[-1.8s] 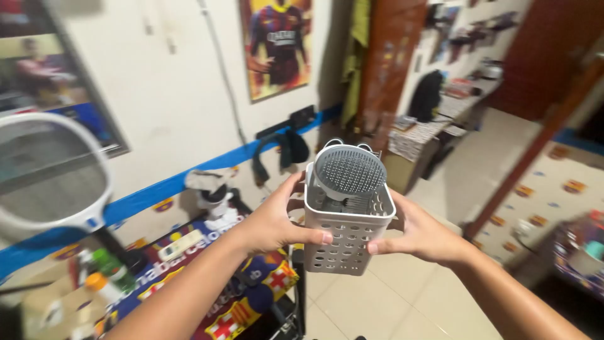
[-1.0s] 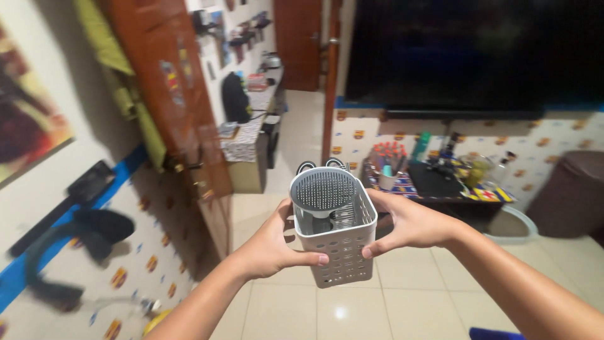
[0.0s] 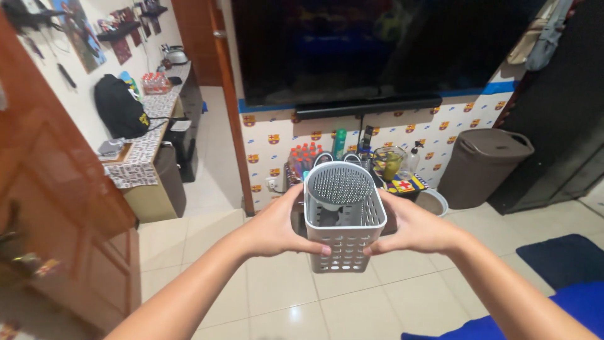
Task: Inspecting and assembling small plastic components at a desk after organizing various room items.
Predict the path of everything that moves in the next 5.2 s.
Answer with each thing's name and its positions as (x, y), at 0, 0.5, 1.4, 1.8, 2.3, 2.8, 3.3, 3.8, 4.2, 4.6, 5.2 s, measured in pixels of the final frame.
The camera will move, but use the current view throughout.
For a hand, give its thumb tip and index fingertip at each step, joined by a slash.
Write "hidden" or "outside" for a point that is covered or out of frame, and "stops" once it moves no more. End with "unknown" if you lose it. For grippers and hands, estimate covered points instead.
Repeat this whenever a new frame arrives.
gray perforated basket with hairbrush: (343, 217) (404, 145) (379, 100) (384, 93) (374, 102) (353, 125) (337, 151) (331, 159) (326, 163) (324, 165) (321, 168)
left hand: (326, 256)/(315, 185) (382, 186)/(368, 138) (368, 130)/(360, 104) (375, 120)/(364, 97) (359, 121)/(340, 110) (330, 153)/(316, 147) (323, 168)/(319, 157) (312, 174)/(304, 164) stops
right hand: (369, 254)/(350, 198) (409, 187)/(392, 149) (389, 118)/(388, 119) (391, 110)/(386, 110) (377, 114)/(373, 114) (360, 136)/(356, 134) (346, 160)/(343, 157) (338, 168)/(336, 165) (335, 172)/(332, 169) (332, 175)/(330, 171) (329, 178)/(331, 171)

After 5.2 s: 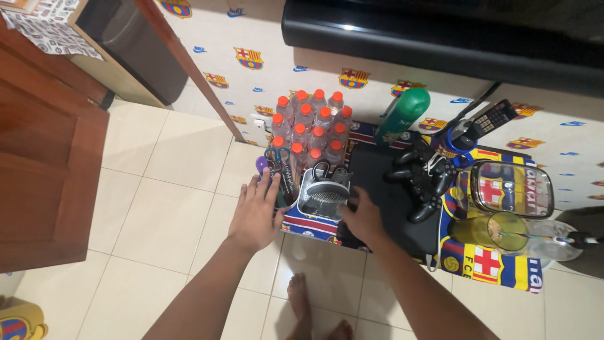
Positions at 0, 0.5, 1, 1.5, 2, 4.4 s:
gray perforated basket with hairbrush: (324, 195) (348, 220) stops
green drinking glass with straw: (492, 231) (492, 231) (492, 231) (502, 255) (516, 252) outside
left hand: (281, 211)/(274, 174) (319, 205)/(308, 167) (487, 266)/(483, 213) (554, 300)/(542, 236) (589, 309)/(587, 245) unknown
right hand: (341, 206)/(356, 187) (420, 206)/(417, 194) (560, 279)/(576, 282) (594, 271)/(586, 274) outside unknown

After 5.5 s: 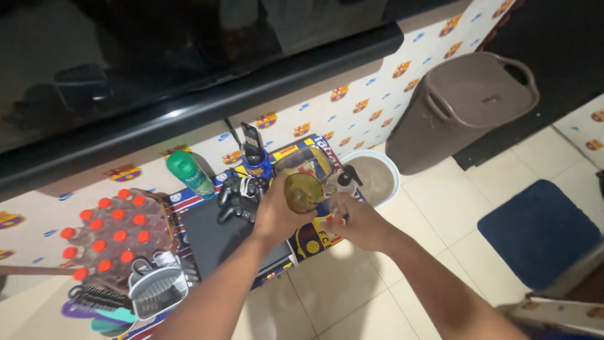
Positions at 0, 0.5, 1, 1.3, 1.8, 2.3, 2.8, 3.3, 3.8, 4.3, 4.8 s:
green drinking glass with straw: (303, 194) (311, 198) (310, 203) (309, 205) (311, 199) stops
left hand: (315, 215)/(289, 174) (318, 214)/(300, 181) (319, 220)/(299, 187) (316, 228)/(289, 184) (234, 207)/(194, 144) outside/(90, 299) unknown
right hand: (323, 227)/(330, 198) (336, 225)/(344, 207) (339, 224)/(345, 210) (344, 224)/(348, 209) (299, 170)/(296, 152) (89, 298)/(98, 264) unknown

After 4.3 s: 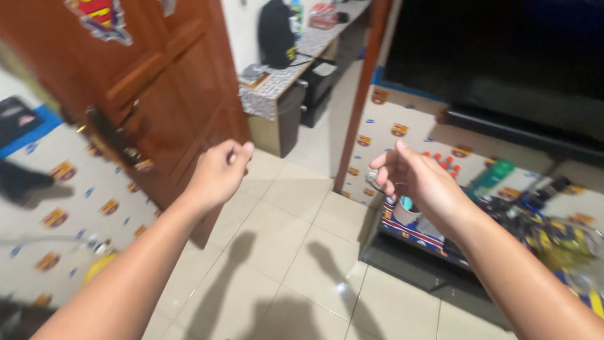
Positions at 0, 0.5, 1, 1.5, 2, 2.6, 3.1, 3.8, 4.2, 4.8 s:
left hand: (251, 149)/(245, 165) (268, 203)/(264, 209) (382, 321)/(367, 312) outside unknown
right hand: (403, 143)/(375, 170) (456, 201)/(423, 224) outside unknown

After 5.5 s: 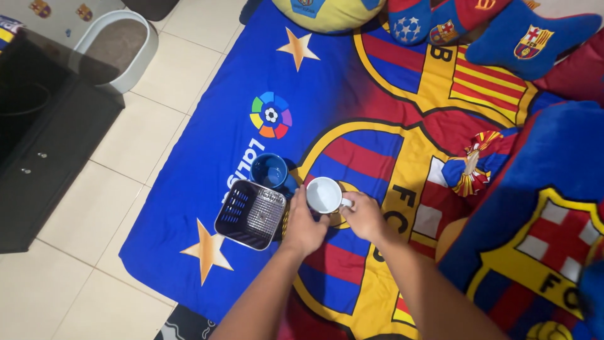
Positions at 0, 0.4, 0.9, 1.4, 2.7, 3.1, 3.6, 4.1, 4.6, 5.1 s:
Union Jack mug: (324, 196) (333, 199) (413, 215) hidden hidden hidden hidden hidden hidden hidden
left hand: (326, 218)/(299, 186) (329, 225)/(310, 186) (401, 264)/(357, 159) unknown
right hand: (341, 208)/(342, 195) (355, 210)/(356, 201) (485, 237)/(480, 199) unknown

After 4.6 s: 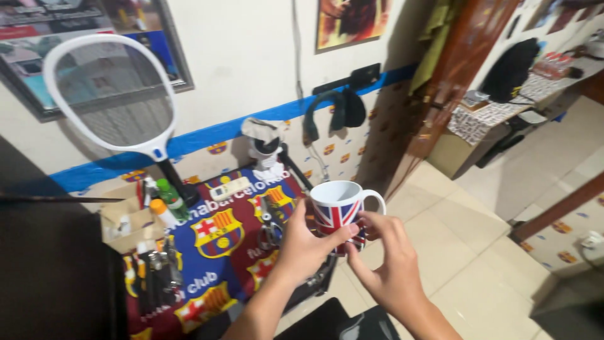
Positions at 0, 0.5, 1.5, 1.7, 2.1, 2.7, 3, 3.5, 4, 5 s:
Union Jack mug: (338, 214) (244, 209) (191, 236) (193, 242) (201, 249) (207, 251) (205, 251) (205, 248) (203, 245) (200, 242)
left hand: (354, 229)/(329, 198) (253, 230)/(234, 193) (198, 253)/(179, 223) (200, 258)/(180, 233) (209, 263)/(191, 240) (213, 267)/(193, 243) (212, 263)/(195, 239) (216, 263)/(196, 237) (206, 262)/(194, 239) (201, 245)/(183, 220)
right hand: (353, 246)/(363, 217) (283, 210)/(287, 197) (223, 233)/(226, 225) (221, 237)/(222, 229) (226, 242)/(227, 234) (230, 247)/(234, 238) (228, 247)/(233, 237) (224, 247)/(228, 237) (220, 250)/(220, 236) (256, 247)/(271, 216)

